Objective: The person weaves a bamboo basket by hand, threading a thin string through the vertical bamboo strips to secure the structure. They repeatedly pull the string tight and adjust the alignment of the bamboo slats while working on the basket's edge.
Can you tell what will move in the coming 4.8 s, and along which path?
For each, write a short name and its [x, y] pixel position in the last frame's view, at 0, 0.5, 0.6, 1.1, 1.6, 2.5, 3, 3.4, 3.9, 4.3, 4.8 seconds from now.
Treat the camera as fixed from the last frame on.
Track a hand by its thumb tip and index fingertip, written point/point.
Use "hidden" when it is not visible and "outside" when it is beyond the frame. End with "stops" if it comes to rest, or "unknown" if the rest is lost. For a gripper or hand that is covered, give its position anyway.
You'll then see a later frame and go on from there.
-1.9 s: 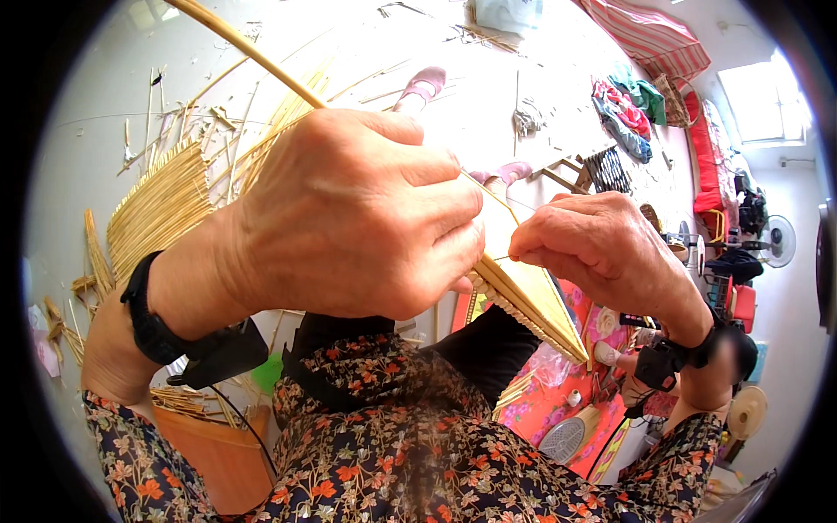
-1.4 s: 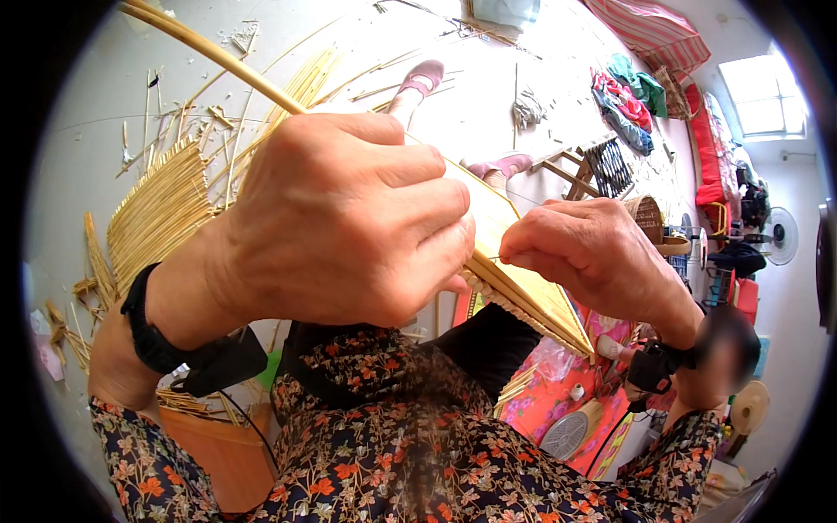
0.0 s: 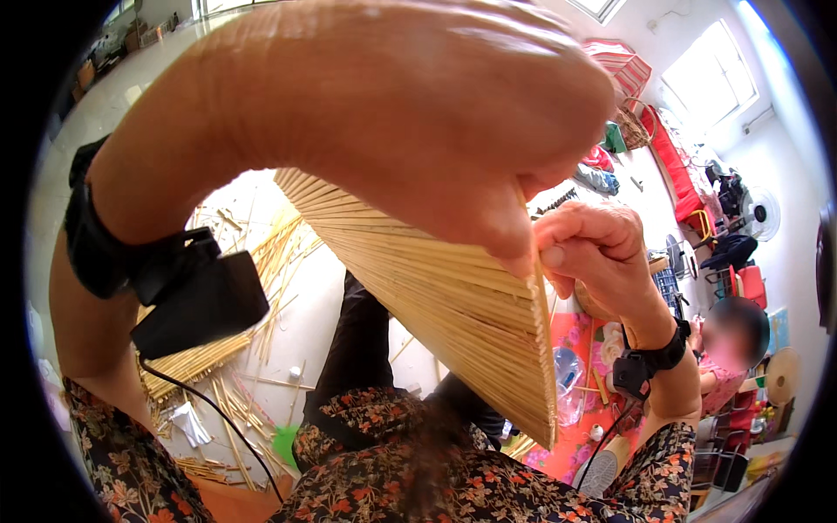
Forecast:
woven bamboo slat panel: [451, 288] [449, 250] [420, 212] [411, 190] [412, 184] [396, 288] [348, 311] [286, 361] [268, 367] [267, 365] [290, 371]
needle with white thread: [506, 231] [519, 209] [521, 204] hidden hidden [387, 252] [544, 230] [351, 437] [298, 447] [297, 453] [310, 410]
left hand: [436, 280]/[454, 191] [407, 211]/outside [395, 220]/outside [400, 215]/outside [403, 225]/outside [329, 288]/[362, 177] [271, 326]/[254, 291] [245, 420]/[222, 390] [222, 431]/[228, 419] [224, 433]/[227, 420] [237, 402]/[229, 373]
right hand: [536, 249]/[523, 251] [532, 215]/[516, 223] [528, 213]/[513, 219] [511, 215]/[503, 221] [506, 227]/[506, 221] [412, 269]/[409, 257] [553, 230]/[556, 237] [419, 414]/[390, 420] [355, 442]/[320, 443] [346, 459]/[298, 442] [364, 400]/[332, 393]

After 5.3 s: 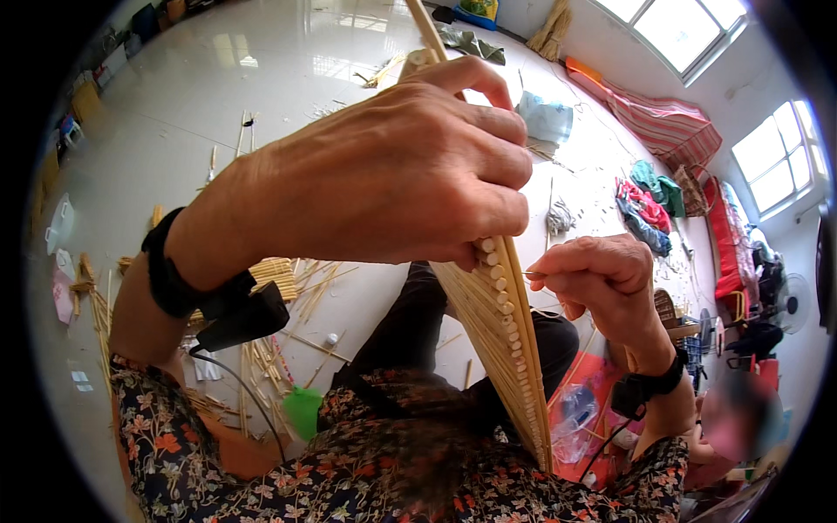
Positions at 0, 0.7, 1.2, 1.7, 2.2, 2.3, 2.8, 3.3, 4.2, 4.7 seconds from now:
woven bamboo slat panel: [490, 307] [491, 314] [504, 309] [505, 286] [492, 271] [504, 274] [521, 321] [520, 314] [532, 312] [533, 306]
needle with white thread: [526, 273] hidden hidden hidden hidden hidden [494, 334] [491, 335] [516, 376] [496, 406]
left hand: [469, 258]/[491, 227] [480, 258]/[502, 225] [487, 264]/[521, 222] [477, 246]/[504, 194] [443, 241]/[456, 195] [447, 245]/[464, 194] [446, 362]/[464, 343] [465, 361]/[486, 342] [479, 354]/[499, 331] [477, 345]/[493, 325]
right hand: [543, 279]/[526, 272] [538, 273]/[529, 269] [516, 336]/[549, 232] [504, 299]/[541, 204] [556, 318]/[568, 290] [572, 312]/[584, 283] [553, 362]/[558, 346] [483, 385]/[473, 367] [523, 391]/[523, 392] [536, 405]/[532, 416]

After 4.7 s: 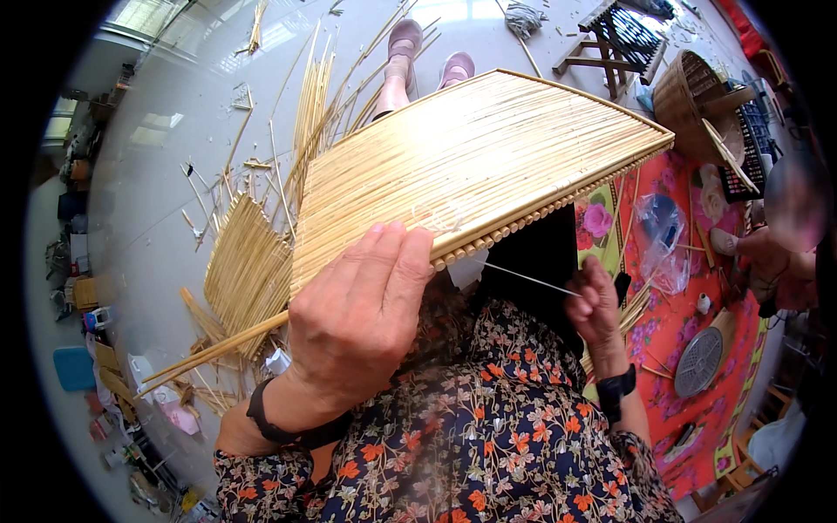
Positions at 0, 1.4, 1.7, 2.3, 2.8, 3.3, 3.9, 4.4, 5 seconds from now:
woven bamboo slat panel: [464, 163] [493, 145] [517, 149] [529, 149] [524, 146] [519, 139] [491, 92] [434, 26] [416, 29]
needle with white thread: [543, 284] [490, 269] [529, 238] [544, 246] [544, 276] [553, 261] [535, 259] [440, 183] [373, 99]
left hand: [403, 272]/[411, 232] [408, 230]/[421, 184] [396, 226]/[413, 180] [401, 234]/[425, 186] [400, 219]/[412, 172] [402, 211]/[410, 165] [364, 150]/[361, 105] [335, 57]/[328, 21] [318, 70]/[308, 35]
right hand: [592, 264]/[592, 279] [506, 278]/[495, 279] [555, 274]/[558, 242] [578, 257]/[574, 253] [596, 305]/[590, 301] [621, 291]/[617, 292] [562, 268]/[573, 268] [496, 209]/[505, 208] [389, 114]/[391, 102]

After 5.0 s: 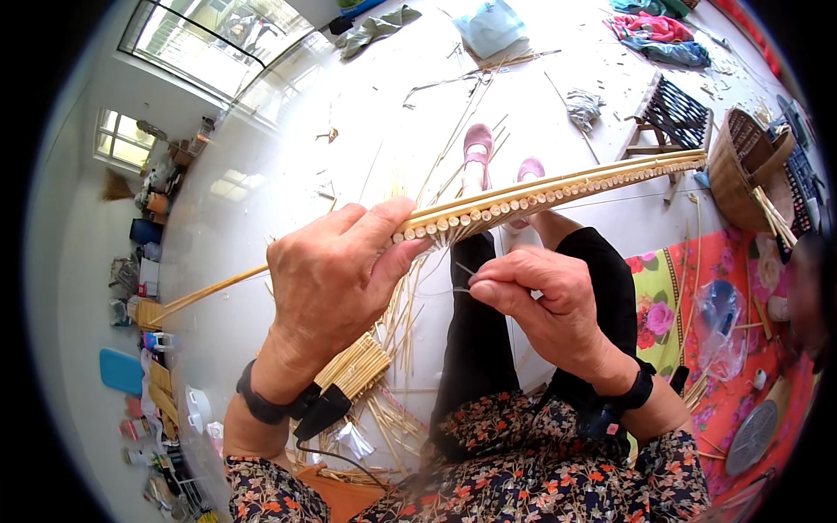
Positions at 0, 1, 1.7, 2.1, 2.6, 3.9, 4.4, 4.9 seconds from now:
woven bamboo slat panel: [497, 205] [486, 214] [486, 220] [487, 226] [485, 231] [497, 247] [490, 320] [489, 331]
needle with white thread: [464, 275] [456, 260] [452, 263] [451, 269] [449, 274] [468, 319] [496, 424] [507, 434]
left hand: [417, 242]/[406, 207] [411, 254]/[399, 219] [411, 265]/[396, 229] [410, 276]/[394, 241] [405, 281]/[391, 246] [417, 333]/[406, 293] [455, 402]/[437, 374] [458, 421]/[446, 395]
right hand: [478, 289]/[479, 278] [469, 279]/[469, 266] [465, 285]/[460, 270] [465, 292]/[460, 278] [463, 297]/[461, 288] [477, 334]/[463, 325] [509, 405]/[491, 407] [517, 423]/[507, 428]

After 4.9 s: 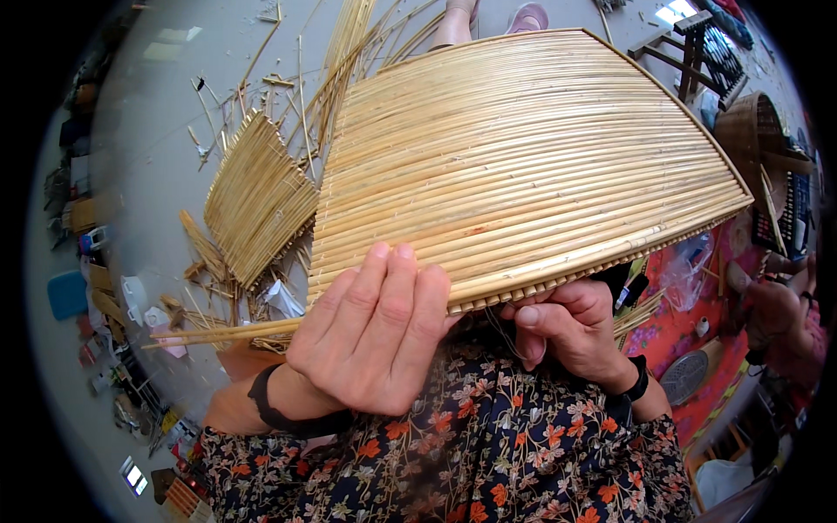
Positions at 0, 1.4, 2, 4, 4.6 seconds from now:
woven bamboo slat panel: [504, 167] [525, 167] [546, 172] [521, 28] outside
needle with white thread: [500, 326] [550, 322] hidden [516, 222] [395, 84]
left hand: [437, 304]/[425, 263] [461, 286]/[447, 244] [471, 286]/[454, 247] [388, 103]/[305, 89] [340, 48]/[281, 31]
right hand: [515, 312]/[499, 315] [524, 291]/[502, 276] [526, 288]/[513, 291] [546, 253]/[532, 252] [425, 95]/[421, 100]

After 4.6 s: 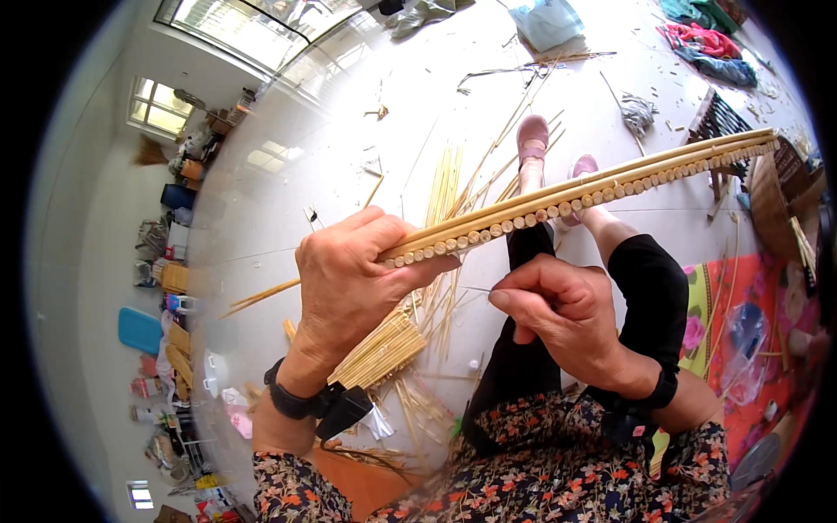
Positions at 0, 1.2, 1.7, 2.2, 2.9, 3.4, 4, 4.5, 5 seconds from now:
woven bamboo slat panel: [536, 205] [536, 191] [538, 192] [541, 192] [584, 221] [557, 323] stops
needle with white thread: [477, 290] [471, 250] [474, 251] [476, 252] [512, 310] hidden hidden hidden hidden
left hand: [448, 264]/[414, 247] [449, 249]/[411, 239] [450, 251]/[415, 239] [453, 253]/[415, 238] [480, 316]/[458, 290] [488, 407]/[495, 377] [489, 408]/[497, 391] [496, 411]/[502, 385] [489, 399]/[496, 384]
right hand: [492, 296]/[490, 298] [488, 272]/[480, 265] [489, 270]/[484, 264] [496, 267]/[487, 267] [529, 326]/[521, 328] [551, 419]/[541, 427] [540, 422]/[539, 435] [541, 419]/[540, 435] [554, 419]/[542, 421]

